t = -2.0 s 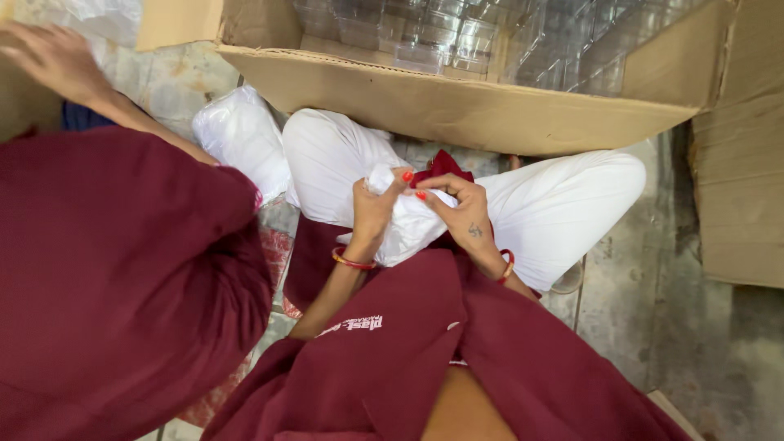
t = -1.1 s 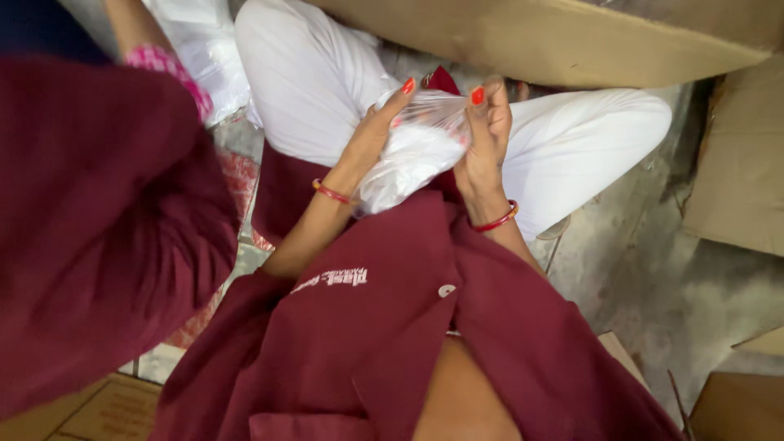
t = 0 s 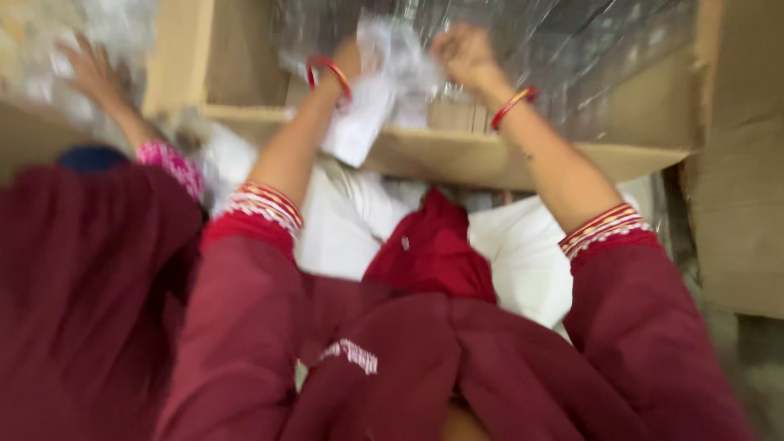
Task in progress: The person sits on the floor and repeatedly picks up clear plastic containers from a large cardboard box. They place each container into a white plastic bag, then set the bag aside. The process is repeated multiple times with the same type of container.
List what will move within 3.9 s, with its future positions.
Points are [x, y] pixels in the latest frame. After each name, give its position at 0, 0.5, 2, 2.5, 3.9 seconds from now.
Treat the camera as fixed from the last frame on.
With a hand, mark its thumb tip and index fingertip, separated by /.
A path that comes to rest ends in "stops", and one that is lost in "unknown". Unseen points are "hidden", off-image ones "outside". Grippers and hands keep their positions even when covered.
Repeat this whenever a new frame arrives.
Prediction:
bundle of white plastic bags: [361, 116] [352, 128] [288, 235] [388, 237] [411, 250]
thin translucent plastic bag: [402, 59] [398, 78] [234, 171] [228, 186] hidden
clear plastic container: [407, 104] [400, 98] [235, 175] [228, 186] hidden
left hand: [375, 79]/[367, 78] [384, 79]/[376, 83] [241, 189]/[233, 179] [393, 215]/[410, 193] [409, 203]/[415, 201]
right hand: [447, 60]/[435, 44] [441, 75]/[431, 58] [420, 250]/[410, 248] [407, 241]/[404, 217] [430, 218]/[434, 219]

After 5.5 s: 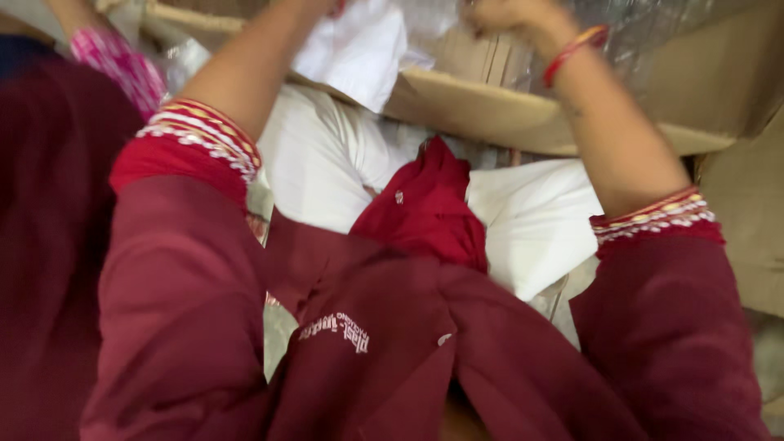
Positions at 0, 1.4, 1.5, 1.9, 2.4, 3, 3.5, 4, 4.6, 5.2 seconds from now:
bundle of white plastic bags: [353, 51] [363, 217] [369, 238] [312, 225] [234, 175] [402, 192] [415, 236] [343, 43] [331, 80] [329, 195]
thin translucent plastic bag: [423, 22] [410, 154] [432, 192] [346, 201] [208, 120] [204, 128] hidden hidden hidden hidden
clear plastic container: hidden [431, 138] [438, 177] [356, 211] [211, 126] [204, 128] hidden hidden hidden hidden
thin translucent plastic bag: hidden hidden hidden hidden hidden hidden [450, 182] [435, 11] [399, 78] [399, 169]
clear plastic container: hidden hidden hidden hidden hidden hidden hidden hidden [397, 91] [413, 139]
left hand: [384, 22]/[369, 16] [375, 89]/[410, 70] [374, 114]/[406, 88] [313, 126]/[323, 115] [222, 83]/[163, 52] [406, 150]/[392, 144] [432, 202]/[425, 156] [403, 26]/[402, 26] [358, 55]/[350, 55] [349, 94]/[358, 107]
right hand: [461, 29]/[454, 12] [529, 85]/[508, 66] [523, 106]/[511, 73] [443, 169]/[436, 163] [437, 195]/[427, 190] [429, 158]/[430, 152] [491, 154]/[483, 149] outside [425, 91]/[419, 84] [498, 95]/[485, 75]

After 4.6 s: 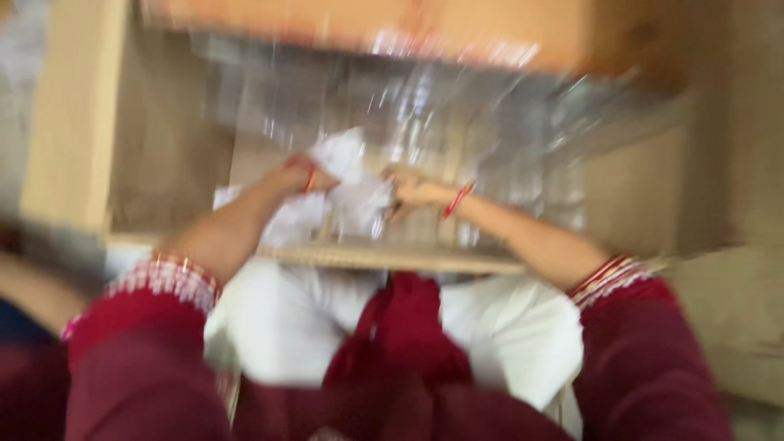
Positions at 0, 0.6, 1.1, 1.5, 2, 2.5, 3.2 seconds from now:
bundle of white plastic bags: [300, 208] [296, 359] [201, 360] [191, 296] [350, 360] [367, 360] [381, 385]
thin translucent plastic bag: [361, 202] [351, 352] [248, 362] [184, 274] [171, 311] stops
clear plastic container: [361, 213] [360, 324] [251, 375] [189, 281] [174, 314] stops
left hand: [323, 184]/[316, 184] [304, 268]/[314, 272] [193, 297]/[210, 278] [166, 246]/[155, 247] [342, 318]/[345, 306] [369, 313]/[362, 299] [372, 322]/[363, 280]
right hand: [386, 210]/[380, 204] [425, 284]/[411, 269] [325, 357]/[314, 342] [337, 405]/[325, 390] [354, 344]/[359, 287] [394, 322]/[393, 319] [475, 274]/[464, 269]

